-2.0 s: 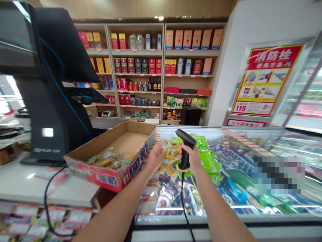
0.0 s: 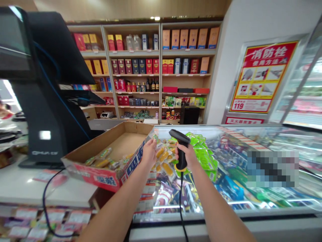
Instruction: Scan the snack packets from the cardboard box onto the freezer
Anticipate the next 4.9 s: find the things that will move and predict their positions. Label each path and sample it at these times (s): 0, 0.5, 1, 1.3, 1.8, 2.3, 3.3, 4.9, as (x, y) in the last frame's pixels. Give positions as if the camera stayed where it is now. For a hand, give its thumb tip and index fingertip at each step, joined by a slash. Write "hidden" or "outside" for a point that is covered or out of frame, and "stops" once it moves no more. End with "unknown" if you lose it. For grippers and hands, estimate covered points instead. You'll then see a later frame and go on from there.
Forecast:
black handheld barcode scanner: (181, 148) (174, 153) (173, 154) (180, 149) (191, 144) (193, 143) (189, 143) (175, 152)
clear-wrapped yellow snack packet: (154, 138) (150, 141) (150, 141) (151, 140) (163, 145) (164, 148) (164, 148) hidden
clear-wrapped yellow snack packet: hidden hidden hidden hidden hidden hidden (140, 125) (154, 142)
left hand: (157, 137)/(156, 139) (152, 138)/(152, 140) (153, 138)/(152, 139) (154, 139)/(152, 138) (162, 146)/(162, 144) (142, 136)/(140, 136) (144, 126)/(141, 125) (158, 145)/(154, 139)
right hand: (176, 144)/(176, 148) (167, 155)/(172, 160) (167, 157)/(171, 161) (175, 145)/(176, 148) (188, 138)/(188, 141) (190, 138)/(190, 140) (186, 139)/(185, 140) (170, 150)/(170, 152)

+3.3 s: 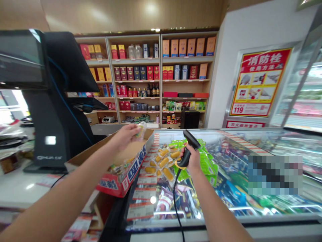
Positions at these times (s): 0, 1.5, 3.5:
black handheld barcode scanner: (189, 147) (175, 156) (193, 147)
clear-wrapped yellow snack packet: (141, 130) (155, 146) hidden
left hand: (145, 130)/(142, 130) (158, 149)/(155, 143) unknown
right hand: (185, 143)/(185, 144) (170, 154)/(170, 156) (190, 142)/(191, 145)

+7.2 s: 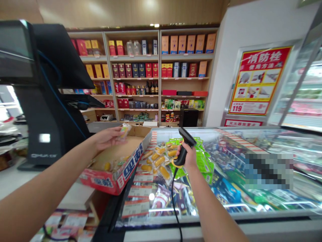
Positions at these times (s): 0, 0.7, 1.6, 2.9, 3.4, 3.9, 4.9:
black handheld barcode scanner: (185, 146) (173, 154) (168, 156) (186, 146) (184, 147) (183, 147) (171, 156)
clear-wrapped yellow snack packet: (124, 131) (150, 147) (148, 146) hidden hidden hidden hidden
clear-wrapped yellow snack packet: hidden (89, 163) (89, 163) hidden (92, 163) (111, 136) (146, 142)
left hand: (126, 130)/(129, 127) (154, 147)/(150, 143) (153, 149)/(150, 142) (134, 139)/(134, 135) (99, 161)/(94, 158) (116, 137)/(114, 135) (151, 140)/(149, 140)
right hand: (181, 142)/(181, 143) (167, 152)/(168, 154) (162, 157)/(165, 161) (182, 141)/(183, 143) (181, 142)/(182, 144) (179, 143)/(179, 144) (164, 160)/(168, 163)

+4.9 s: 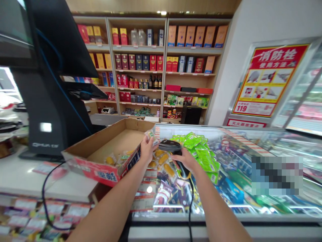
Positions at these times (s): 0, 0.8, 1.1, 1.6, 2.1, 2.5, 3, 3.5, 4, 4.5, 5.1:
black handheld barcode scanner: (177, 153) (189, 145) (195, 143) (197, 143) (195, 143) (193, 143) (189, 144) (177, 152) (175, 153) (184, 148) (193, 145)
clear-wrapped yellow snack packet: (152, 138) (152, 136) (162, 145) hidden hidden hidden hidden hidden hidden hidden hidden
clear-wrapped yellow snack packet: hidden hidden hidden hidden hidden (116, 157) (139, 128) (153, 137) (152, 137) (156, 139) hidden
left hand: (156, 136)/(153, 135) (158, 140)/(155, 135) (162, 146)/(161, 144) (127, 144)/(126, 140) (116, 155)/(116, 149) (113, 157)/(115, 152) (141, 127)/(143, 124) (156, 135)/(154, 134) (155, 135)/(153, 134) (160, 140)/(157, 135) (140, 141)/(139, 138)
right hand: (170, 157)/(173, 160) (184, 141)/(184, 144) (192, 138)/(192, 141) (194, 137)/(195, 141) (192, 138)/(193, 141) (190, 138)/(191, 142) (186, 139)/(187, 142) (171, 154)/(174, 157) (168, 156)/(174, 162) (178, 143)/(180, 149) (189, 138)/(190, 142)

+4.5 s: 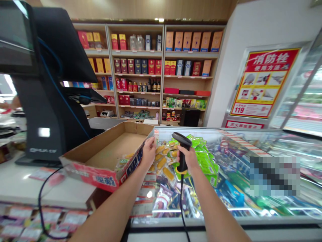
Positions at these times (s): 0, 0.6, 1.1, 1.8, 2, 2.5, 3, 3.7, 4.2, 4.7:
black handheld barcode scanner: (183, 151) (191, 147) (190, 147) (187, 148) (180, 154) (175, 154) (178, 153) (199, 147) (197, 146) (194, 147)
clear-wrapped yellow snack packet: hidden hidden (124, 158) (159, 139) (156, 146) (155, 142) (154, 142) (168, 141) (164, 143) (164, 143)
clear-wrapped yellow snack packet: hidden hidden hidden (129, 156) (129, 156) (129, 156) (129, 156) (129, 156) (126, 153) (136, 132)
left hand: (158, 143)/(156, 138) (139, 144)/(138, 141) (129, 155)/(124, 150) (167, 143)/(162, 136) (162, 145)/(158, 139) (162, 147)/(158, 140) (160, 146)/(156, 139) (170, 134)/(167, 134) (139, 132)/(130, 135) (135, 128)/(130, 129)
right hand: (177, 146)/(178, 152) (187, 141)/(188, 145) (187, 140)/(189, 146) (183, 142)/(184, 147) (174, 150)/(175, 153) (169, 156)/(172, 161) (173, 150)/(174, 153) (197, 140)/(197, 144) (194, 140)/(195, 144) (192, 141)/(193, 144)

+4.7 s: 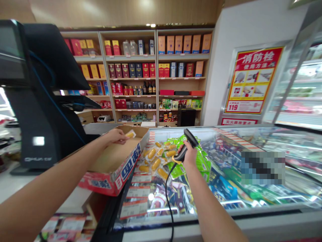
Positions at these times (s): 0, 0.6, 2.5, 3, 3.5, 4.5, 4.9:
black handheld barcode scanner: (186, 146) (181, 147) (184, 146) (184, 145) (183, 146) (179, 147) (169, 155)
clear-wrapped yellow snack packet: (130, 135) (150, 141) hidden hidden hidden hidden hidden
left hand: (130, 131)/(125, 133) (149, 136)/(151, 139) unknown
right hand: (184, 140)/(186, 143) (176, 143)/(177, 145) (180, 140)/(182, 144) (181, 140)/(183, 144) (179, 140)/(181, 145) (174, 144)/(175, 148) (163, 157)/(168, 162)

